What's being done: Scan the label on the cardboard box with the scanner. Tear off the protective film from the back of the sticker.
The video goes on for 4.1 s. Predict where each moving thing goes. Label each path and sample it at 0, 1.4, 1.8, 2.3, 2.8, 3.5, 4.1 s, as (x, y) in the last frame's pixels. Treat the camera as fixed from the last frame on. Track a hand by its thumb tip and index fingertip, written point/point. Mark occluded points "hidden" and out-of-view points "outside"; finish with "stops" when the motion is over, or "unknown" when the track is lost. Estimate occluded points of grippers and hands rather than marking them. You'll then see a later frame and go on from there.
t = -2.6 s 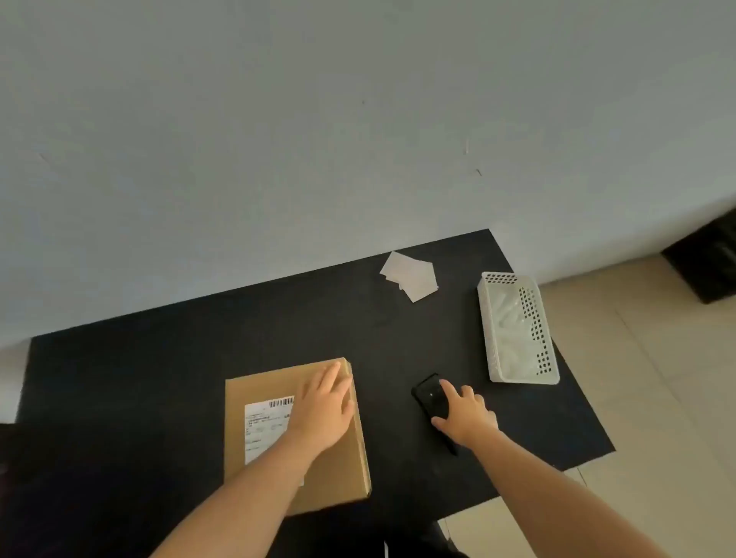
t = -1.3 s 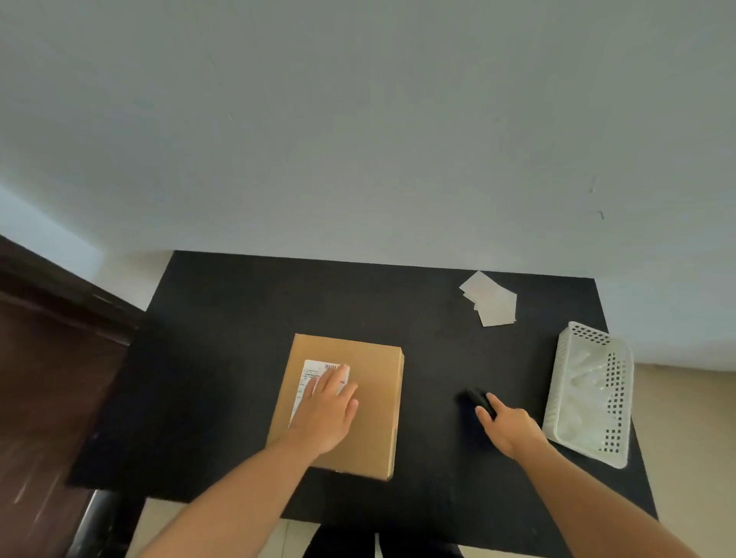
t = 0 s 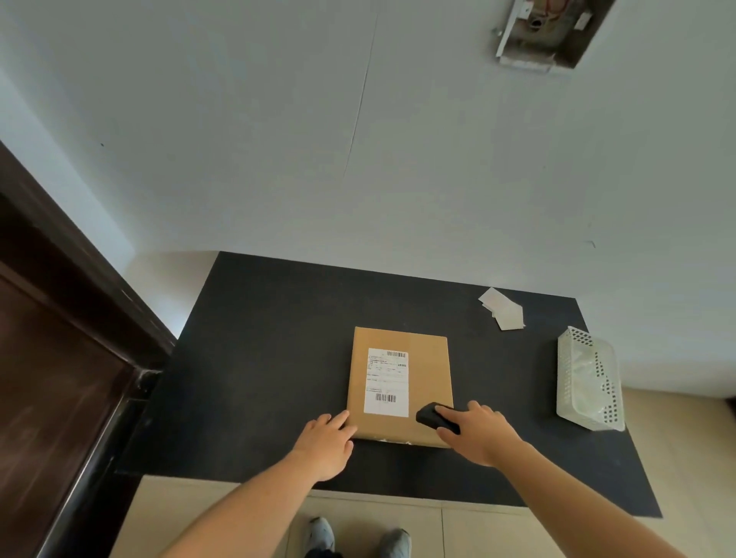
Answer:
black handheld scanner: (446, 421) (508, 411) (501, 415) stops
left hand: (349, 439)/(353, 421) (457, 372)/(455, 351) (451, 364)/(451, 343) (469, 338)/(466, 326) (462, 353)/(465, 336) (463, 354)/(464, 337) (501, 330)/(504, 338)
right hand: (436, 424)/(436, 400) (504, 392)/(516, 364) (493, 399)/(511, 373) (519, 349)/(518, 354) (500, 316)/(503, 308) (510, 335)/(509, 341) (522, 335)/(521, 341)

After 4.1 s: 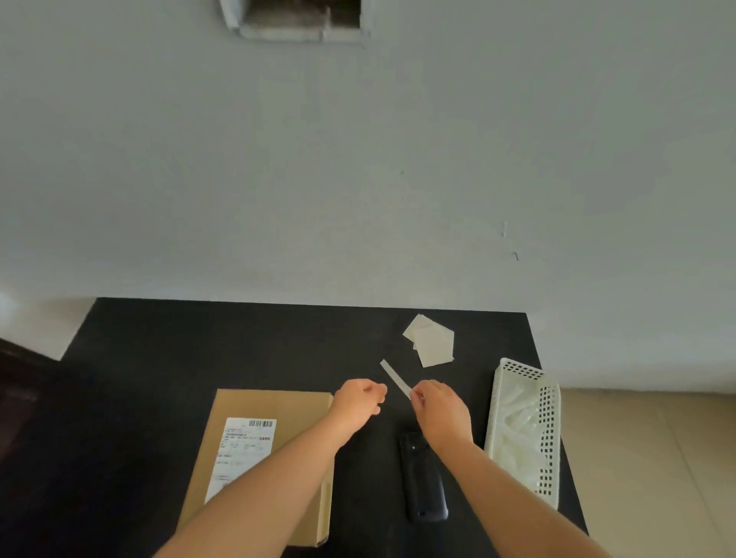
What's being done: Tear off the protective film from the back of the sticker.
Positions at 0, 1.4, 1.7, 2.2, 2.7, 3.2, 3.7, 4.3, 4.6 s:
white square sticker: (397, 380) (190, 447) (196, 443) (213, 478) (177, 470) (174, 423) (192, 425) (215, 457) (226, 454)
left hand: (383, 387)/(386, 398) (189, 435)/(214, 427) (186, 435)/(214, 422) (206, 459)/(232, 438) (173, 428)/(158, 399) (194, 446)/(210, 442) (196, 431)/(203, 429) (213, 447)/(221, 444) (218, 442)/(226, 441)
right hand: (413, 391)/(414, 397) (244, 471)/(216, 498) (256, 465)/(236, 494) (269, 438)/(247, 453) (233, 464)/(221, 484) (215, 456)/(197, 462) (218, 445)/(200, 472) (231, 437)/(208, 468) (236, 441)/(223, 464)

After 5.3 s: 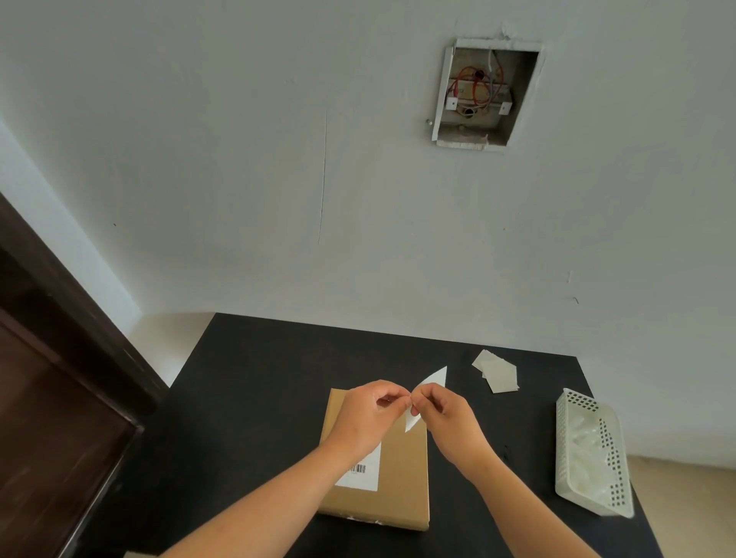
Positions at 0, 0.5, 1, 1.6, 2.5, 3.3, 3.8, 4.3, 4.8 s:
white square sticker: (425, 396) (417, 411) (415, 419) (413, 394) (392, 387) (391, 388) (389, 371) (384, 365) (384, 363)
left hand: (410, 396)/(414, 393) (412, 395)/(413, 397) (408, 390)/(416, 397) (415, 396)/(419, 392) (382, 375)/(378, 366) (377, 378)/(371, 372) (375, 366)/(376, 365) (369, 370)/(376, 366) (370, 371)/(376, 360)
right hand: (418, 396)/(413, 411) (418, 397)/(411, 405) (413, 400)/(412, 397) (415, 398)/(409, 400) (425, 400)/(409, 409) (430, 392)/(418, 400) (406, 405)/(398, 417) (415, 392)/(408, 405) (415, 382)/(406, 393)

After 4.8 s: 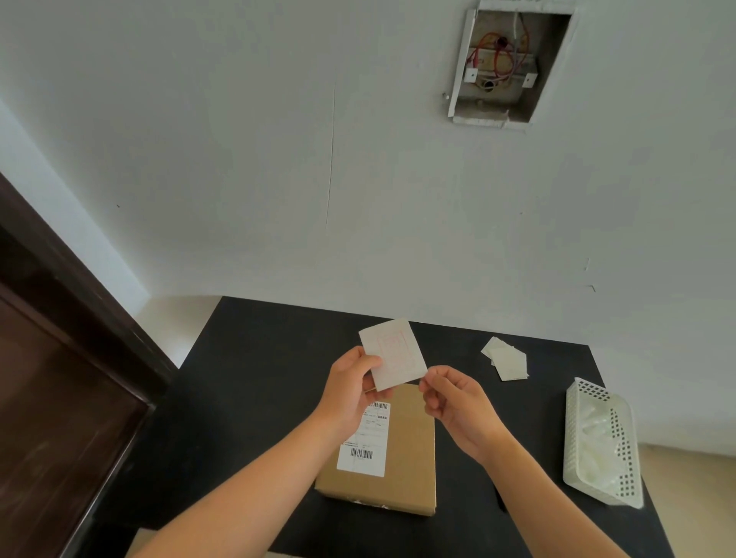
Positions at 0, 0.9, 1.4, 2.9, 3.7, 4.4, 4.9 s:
white square sticker: (393, 353) (403, 351) (428, 401) (406, 401) (494, 401) (534, 396) (455, 369)
translucent sticker backing film: hidden hidden hidden (414, 414) (617, 453) hidden hidden
left hand: (379, 361)/(386, 350) (386, 358)/(367, 349) (410, 392)/(417, 383) (382, 385)/(388, 392) (483, 386)/(486, 389) (510, 379)/(524, 382) (428, 338)/(430, 340)
right hand: (426, 373)/(417, 384) (407, 381)/(402, 392) (419, 393)/(414, 409) (429, 406)/(425, 415) (629, 452)/(631, 466) (541, 387)/(535, 417) (471, 366)/(462, 371)

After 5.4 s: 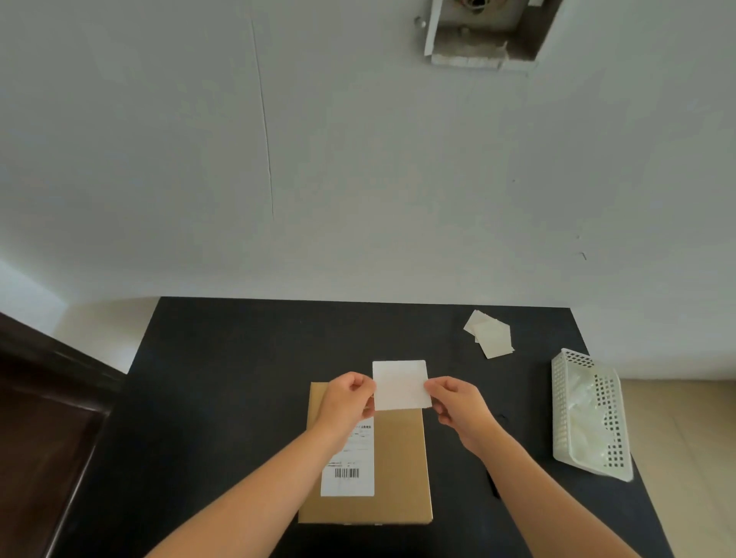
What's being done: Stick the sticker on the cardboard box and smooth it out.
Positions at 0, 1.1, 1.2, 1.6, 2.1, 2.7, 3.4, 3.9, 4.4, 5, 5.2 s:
white square sticker: (401, 384) (399, 401) (399, 401) (399, 401) (399, 401) (399, 403) stops
left hand: (371, 384)/(375, 388) (369, 398)/(373, 404) (370, 397)/(373, 404) (372, 398)/(373, 403) (374, 397)/(374, 403) (372, 399)/(372, 405) (385, 381)/(355, 380) (376, 381)/(360, 387) (387, 420)/(361, 378) (385, 382)/(364, 391) (379, 383)/(364, 392)
right hand: (428, 385)/(422, 392) (415, 397)/(418, 408) (415, 397)/(419, 408) (417, 401)/(419, 410) (420, 401)/(421, 408) (419, 405)/(423, 413) (407, 381)/(417, 405) (415, 412)/(420, 436) (415, 423)/(430, 447) (398, 377)/(420, 401) (408, 378)/(417, 405)

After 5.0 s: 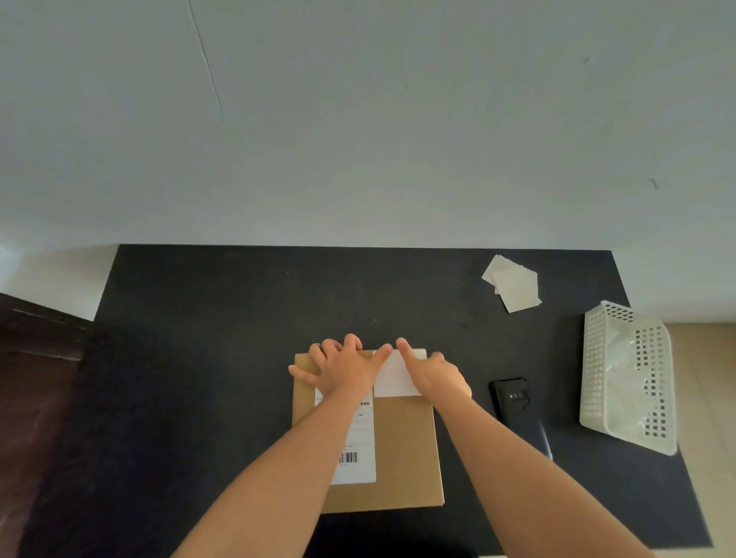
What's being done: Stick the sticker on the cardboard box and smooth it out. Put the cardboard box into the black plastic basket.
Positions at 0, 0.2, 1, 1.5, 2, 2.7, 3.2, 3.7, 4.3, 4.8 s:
cardboard box with shipping label: (366, 430) (366, 430) (366, 430) (366, 430) (366, 430) (366, 430) (371, 427) (445, 409) outside outside
white square sticker: (398, 374) (400, 373) (401, 373) (401, 373) (400, 377) (400, 377) (404, 378) (504, 368) outside outside
left hand: (387, 346)/(363, 355) (381, 346)/(363, 356) (380, 346)/(364, 356) (399, 394)/(371, 348) (383, 360)/(372, 355) (310, 368)/(295, 355) (302, 391)/(311, 411) (403, 360)/(394, 375) outside outside
right hand: (403, 340)/(429, 364) (415, 341)/(425, 369) (425, 382)/(437, 404) (409, 390)/(428, 411) (423, 364)/(436, 401) (445, 377)/(440, 394) (444, 389)/(431, 406) (551, 388)/(524, 402) outside outside

